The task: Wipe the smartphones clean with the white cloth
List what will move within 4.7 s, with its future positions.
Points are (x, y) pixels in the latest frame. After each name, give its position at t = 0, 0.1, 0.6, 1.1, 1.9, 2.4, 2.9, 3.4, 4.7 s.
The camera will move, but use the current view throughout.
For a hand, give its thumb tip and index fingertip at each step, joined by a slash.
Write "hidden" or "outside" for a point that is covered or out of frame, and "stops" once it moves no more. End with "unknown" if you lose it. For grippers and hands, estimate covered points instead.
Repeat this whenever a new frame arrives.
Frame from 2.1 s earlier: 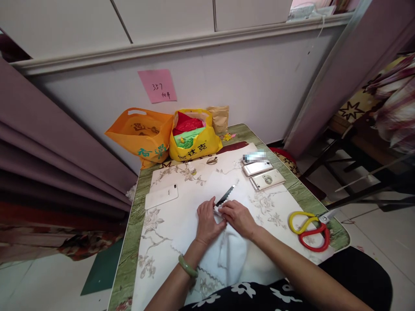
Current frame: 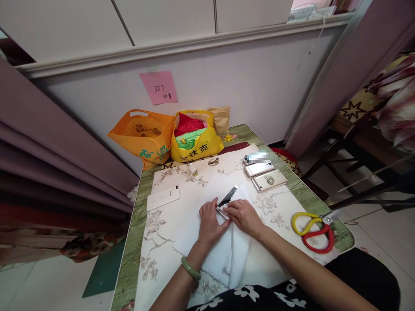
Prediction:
white cloth: (226, 244) (227, 241) (225, 242) (225, 243) (235, 242) (230, 240) stops
right hand: (229, 210)/(224, 207) (237, 204)/(232, 201) (236, 216)/(228, 209) (237, 246)/(227, 229) (249, 219)/(249, 213) (232, 203)/(229, 200) (226, 220)/(219, 205) (228, 223)/(224, 201) (227, 215)/(229, 193)

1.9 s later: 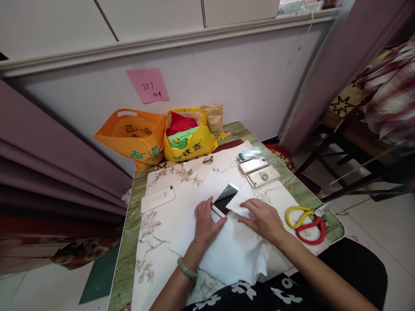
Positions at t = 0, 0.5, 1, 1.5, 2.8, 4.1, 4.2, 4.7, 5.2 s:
right hand: (243, 216)/(243, 210) (226, 201)/(223, 199) (221, 219)/(214, 205) (223, 222)/(219, 200) (222, 214)/(224, 191) (225, 205)/(231, 187) (224, 202)/(230, 186) (223, 221)/(220, 201) (223, 199)/(225, 184)

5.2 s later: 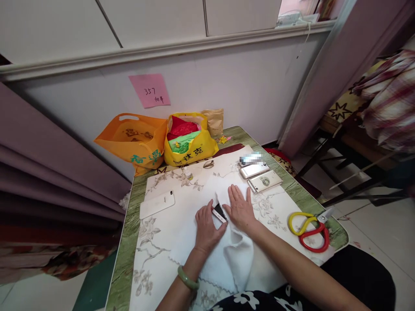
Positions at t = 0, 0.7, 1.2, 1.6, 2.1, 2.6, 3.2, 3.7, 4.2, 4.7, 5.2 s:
right hand: (224, 204)/(227, 189) (228, 204)/(232, 188) (230, 220)/(224, 204) (220, 207)/(220, 192) (230, 206)/(232, 190) (230, 221)/(225, 204) (228, 220)/(226, 203) (230, 205)/(230, 190) (232, 206)/(231, 191) (239, 216)/(238, 199) (240, 216)/(239, 199)

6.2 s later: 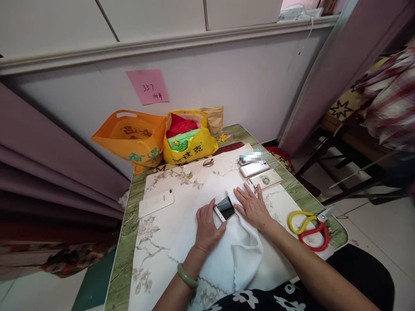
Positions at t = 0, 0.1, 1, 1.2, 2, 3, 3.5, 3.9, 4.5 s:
right hand: (235, 204)/(234, 190) (234, 203)/(233, 189) (236, 219)/(233, 202) (233, 218)/(230, 203) (219, 223)/(216, 208) (228, 236)/(225, 219) (225, 215)/(223, 201) (229, 204)/(232, 191) (229, 208)/(226, 196)

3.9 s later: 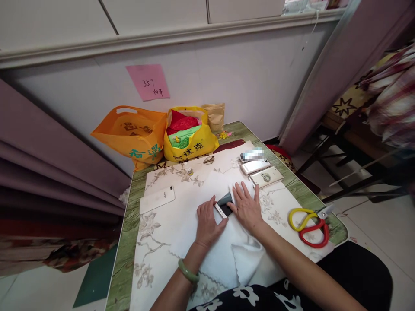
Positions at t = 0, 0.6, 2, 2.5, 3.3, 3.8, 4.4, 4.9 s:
right hand: (230, 201)/(232, 188) (229, 205)/(226, 193) (243, 206)/(244, 193) (229, 230)/(226, 213) (241, 209)/(240, 195) (234, 202)/(234, 186) (237, 202)/(238, 184) (245, 213)/(245, 194)

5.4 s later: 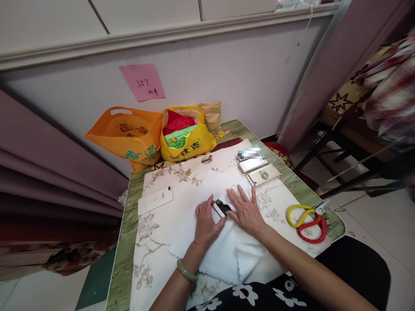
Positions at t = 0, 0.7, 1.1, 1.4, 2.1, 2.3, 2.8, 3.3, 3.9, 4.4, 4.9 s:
white cloth: (228, 238) (227, 242) (227, 238) (227, 239) (225, 243) (225, 242) (225, 240) (226, 239) (223, 243) (221, 246) (220, 246)
white smartphone with black screen: (223, 206) (224, 204) (225, 203) (223, 204) hidden hidden hidden hidden (216, 217) hidden hidden
left hand: (223, 217)/(213, 197) (224, 216)/(213, 197) (222, 217)/(213, 197) (222, 217)/(214, 197) (220, 217)/(213, 198) (220, 217)/(213, 198) (221, 215)/(213, 197) (221, 215)/(213, 196) (216, 222)/(209, 199) (215, 223)/(206, 204) (214, 223)/(205, 203)
right hand: (226, 211)/(226, 191) (222, 214)/(220, 193) (234, 196)/(231, 182) (228, 204)/(226, 191) (219, 222)/(209, 208) (222, 218)/(216, 203) (217, 208)/(215, 209) (220, 214)/(213, 206) (222, 212)/(216, 203) (213, 222)/(207, 211) (215, 219)/(210, 203)

